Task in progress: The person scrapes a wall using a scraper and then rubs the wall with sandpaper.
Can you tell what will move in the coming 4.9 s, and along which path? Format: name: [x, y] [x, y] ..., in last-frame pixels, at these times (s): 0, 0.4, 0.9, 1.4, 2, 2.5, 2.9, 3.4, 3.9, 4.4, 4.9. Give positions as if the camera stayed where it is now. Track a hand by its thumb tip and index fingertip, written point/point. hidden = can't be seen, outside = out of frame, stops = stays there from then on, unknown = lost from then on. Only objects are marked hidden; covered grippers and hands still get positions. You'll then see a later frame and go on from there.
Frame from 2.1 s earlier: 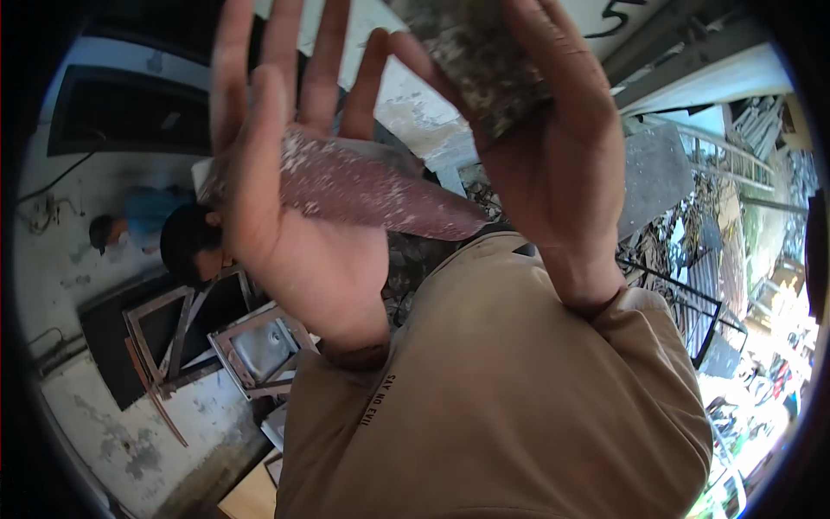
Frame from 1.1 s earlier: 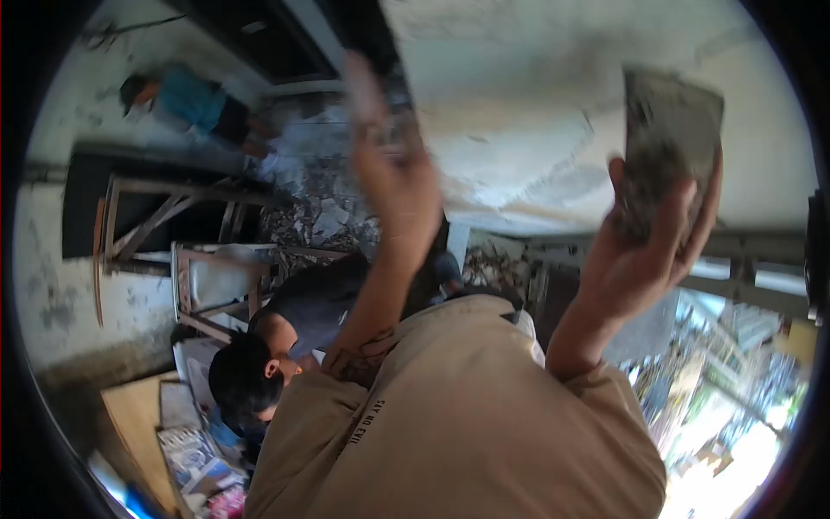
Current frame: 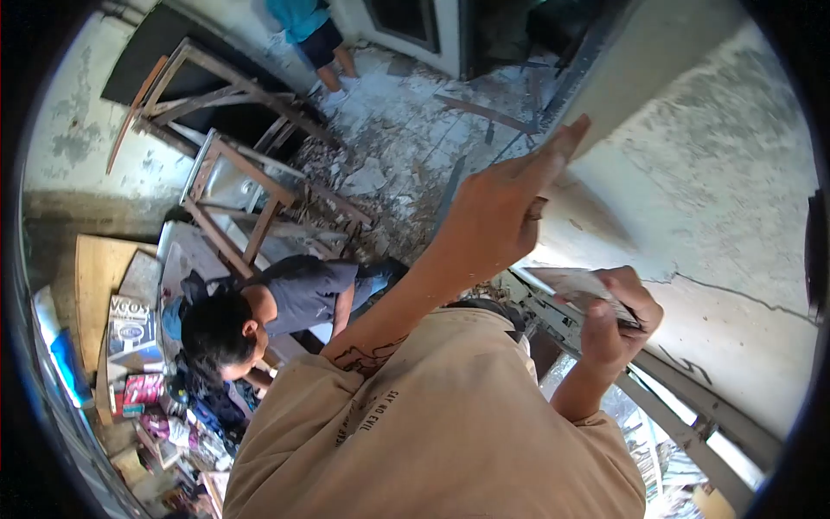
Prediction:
flat metal scraper: [586, 293] [652, 319] [708, 357] [722, 305] [717, 307] [704, 304] [712, 297] [711, 306] [732, 259] [706, 302] [428, 263]
folded reddish sandpaper: [536, 209] [525, 207] [466, 255] [428, 293] hidden hidden hidden hidden hidden hidden hidden
left hand: [528, 206]/[578, 119] [522, 196]/[564, 130] [476, 236]/[510, 170] [424, 281]/[469, 259] [410, 293]/[456, 279] [396, 293]/[436, 280] [400, 291]/[441, 281] [389, 296]/[426, 285] [401, 315]/[433, 305] [400, 314]/[426, 301] [369, 299]/[388, 278]
right hand: [584, 306]/[598, 279] [655, 313]/[664, 311] [722, 352]/[729, 356] [740, 306]/[741, 313] [736, 304]/[734, 309] [722, 300]/[719, 310] [723, 296]/[724, 307] [732, 294]/[731, 304] [747, 265]/[746, 278] [724, 295]/[719, 309] [421, 265]/[428, 248]

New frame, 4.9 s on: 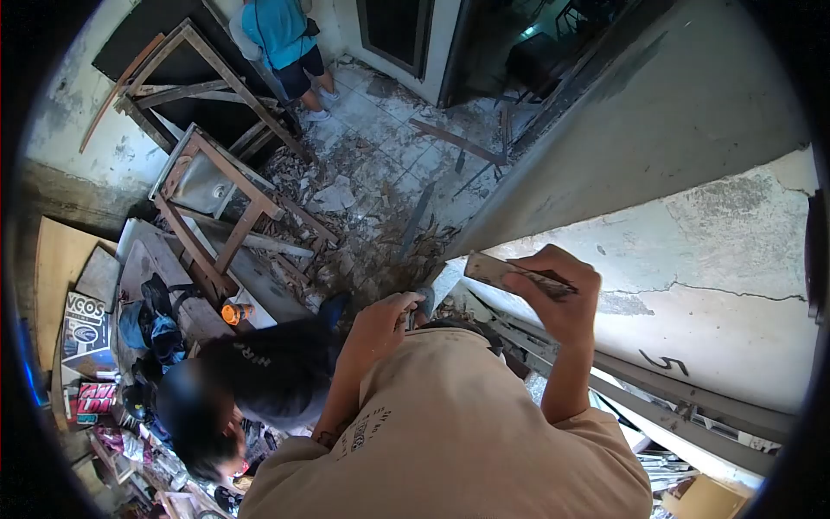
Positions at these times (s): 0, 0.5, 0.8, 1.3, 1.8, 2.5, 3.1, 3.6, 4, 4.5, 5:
flat metal scraper: [516, 278] [446, 292] [382, 301] [348, 328] [511, 267] [727, 299] [717, 292] [712, 277] [705, 272] [714, 294] [699, 265]
folded reddish sandpaper: hidden hidden [342, 333] [327, 355] [360, 294] [547, 240] [456, 269] [434, 296] [407, 317] [367, 318] [362, 319]
left hand: [399, 315]/[420, 295] [393, 304]/[395, 282] [358, 325]/[353, 310] [333, 348]/[327, 342] [394, 278]/[391, 247] [577, 244]/[590, 184] [484, 268]/[493, 234] [459, 292]/[470, 264] [428, 316]/[440, 291] [392, 314]/[402, 292] [382, 318]/[392, 296]
right hand: [509, 280]/[517, 265] [440, 294]/[440, 281] [382, 307]/[377, 295] [353, 339]/[340, 328] [497, 269]/[499, 251] [723, 283]/[746, 272] [712, 281]/[733, 272] [711, 275]/[729, 267] [707, 273]/[723, 262] [710, 281]/[723, 270] [701, 262]/[713, 250]

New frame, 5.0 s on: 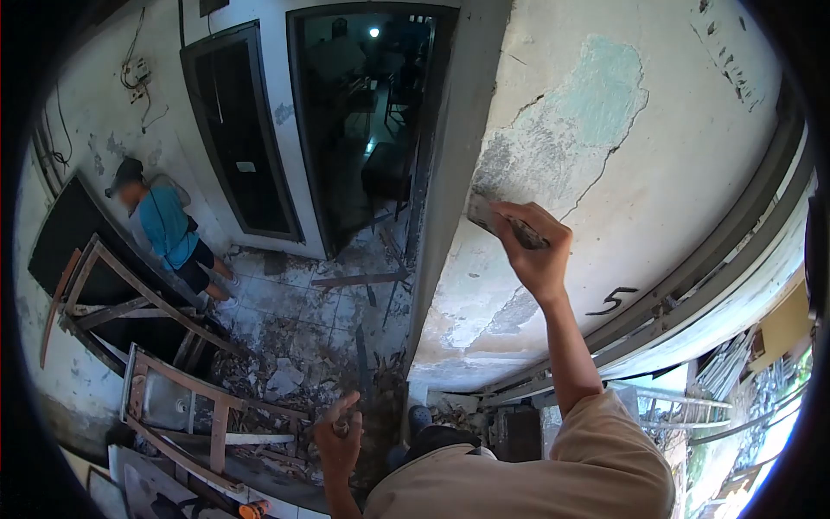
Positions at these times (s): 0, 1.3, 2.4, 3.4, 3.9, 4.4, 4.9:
flat metal scraper: [504, 223] [520, 227] [542, 243] [528, 239] [505, 228] [523, 237] [497, 234]
folded reddish sandpaper: [341, 426] [330, 441] [312, 455] [323, 454] [322, 457] [314, 461] [326, 450]
left hand: [354, 417]/[352, 398] [343, 432]/[339, 414] [320, 444]/[315, 428] [332, 446]/[327, 431] [331, 447]/[327, 431] [324, 451]/[318, 435] [338, 443]/[335, 427]
right hand: [506, 221]/[503, 207] [523, 224]/[520, 212] [539, 237]/[537, 221] [527, 238]/[529, 219] [509, 225]/[507, 207] [520, 235]/[521, 219] [494, 233]/[492, 219]

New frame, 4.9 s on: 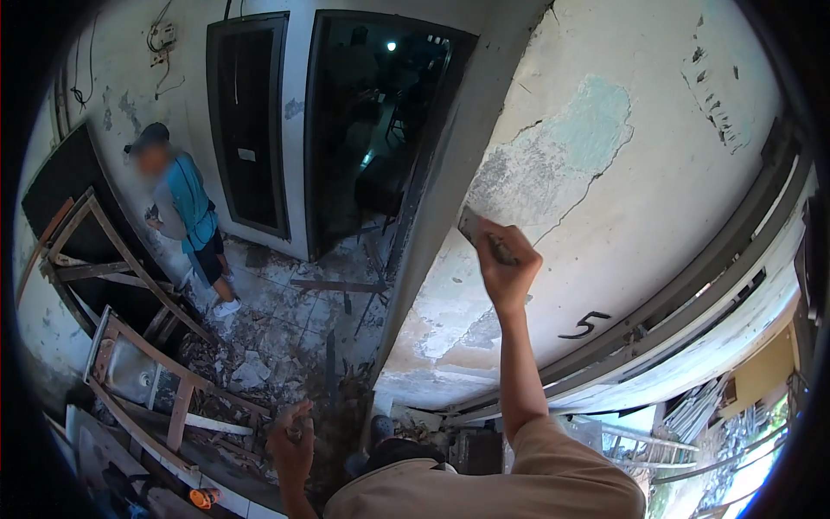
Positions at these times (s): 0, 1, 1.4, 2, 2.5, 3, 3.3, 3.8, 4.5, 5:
flat metal scraper: [486, 236] [552, 262] [548, 266] [532, 261] [508, 256] [517, 265] [514, 265] [472, 252] [537, 284] [536, 261]
folded reddish sandpaper: [294, 431] [280, 446] [289, 441] [282, 446] [286, 444] [284, 449] [286, 446] [288, 448] [280, 453] [287, 447]
left hand: [307, 424]/[306, 408] [288, 438]/[284, 421] [297, 432]/[295, 415] [293, 435]/[288, 418] [297, 434]/[292, 417] [297, 438]/[291, 419] [298, 438]/[292, 420] [300, 439]/[295, 421] [296, 438]/[289, 423] [299, 432]/[295, 416]
right hand: [484, 236]/[484, 223] [537, 257]/[537, 242] [536, 260]/[538, 245] [526, 258]/[527, 246] [515, 254]/[515, 246] [509, 257]/[509, 246] [510, 259]/[510, 248] [476, 251]/[472, 242] [533, 279]/[537, 269] [543, 259]/[547, 252]

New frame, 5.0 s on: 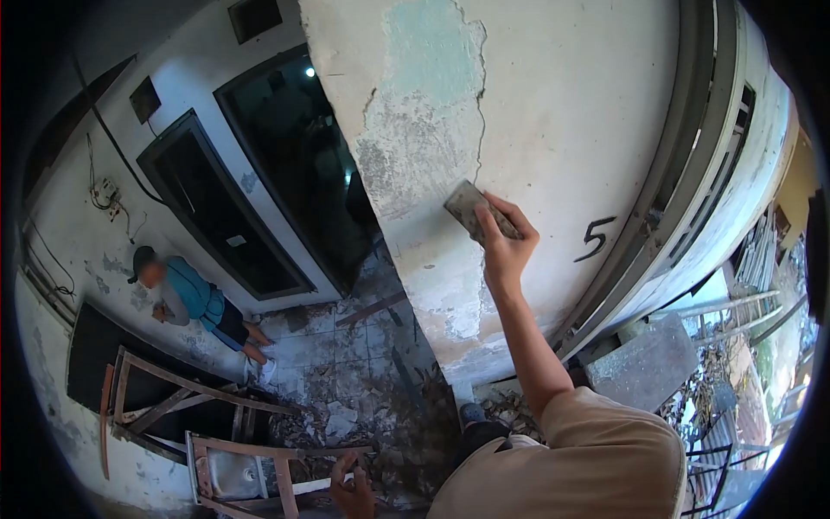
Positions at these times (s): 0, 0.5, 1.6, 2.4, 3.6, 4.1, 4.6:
flat metal scraper: [479, 214] [479, 224] [476, 149] [506, 144] [513, 131] [486, 127] [517, 126]
right hand: [483, 209]/[487, 198] [477, 212]/[480, 202] [481, 155]/[472, 158] [498, 139]/[482, 140] [499, 123]/[498, 106] [495, 120]/[496, 104] [511, 118]/[508, 101]

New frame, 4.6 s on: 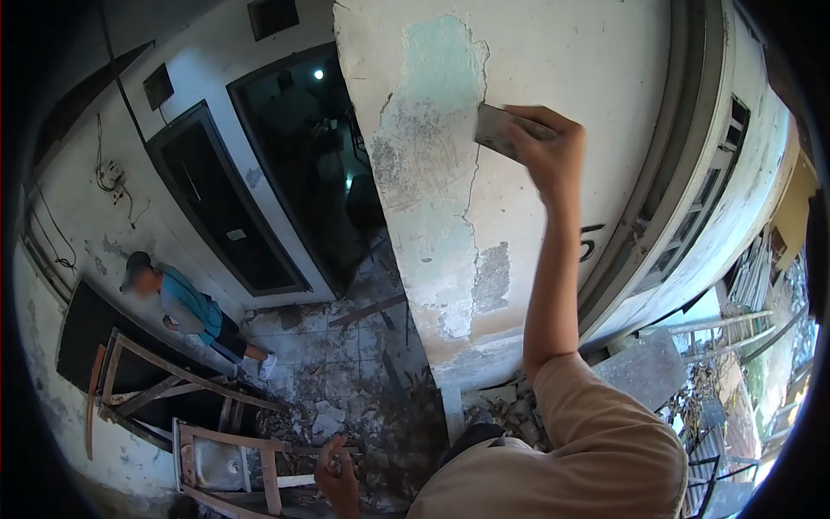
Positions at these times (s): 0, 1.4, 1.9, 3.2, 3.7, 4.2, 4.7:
flat metal scraper: [511, 132] [372, 275] [438, 237] [408, 357] [411, 367] [409, 315] [454, 164]
folded reddish sandpaper: [335, 465] [336, 472] [353, 437] [355, 462] hidden hidden hidden
left hand: [343, 454]/[336, 439] [342, 461]/[325, 448] [357, 427]/[361, 411] [352, 450]/[354, 435] [394, 384]/[391, 375] [392, 308]/[389, 300] [397, 188]/[434, 157]
right hand: [506, 125]/[505, 111] [366, 280]/[360, 270] [429, 246]/[425, 236] [405, 356]/[397, 351] [409, 376]/[398, 366] [424, 330]/[417, 329] [463, 172]/[438, 191]

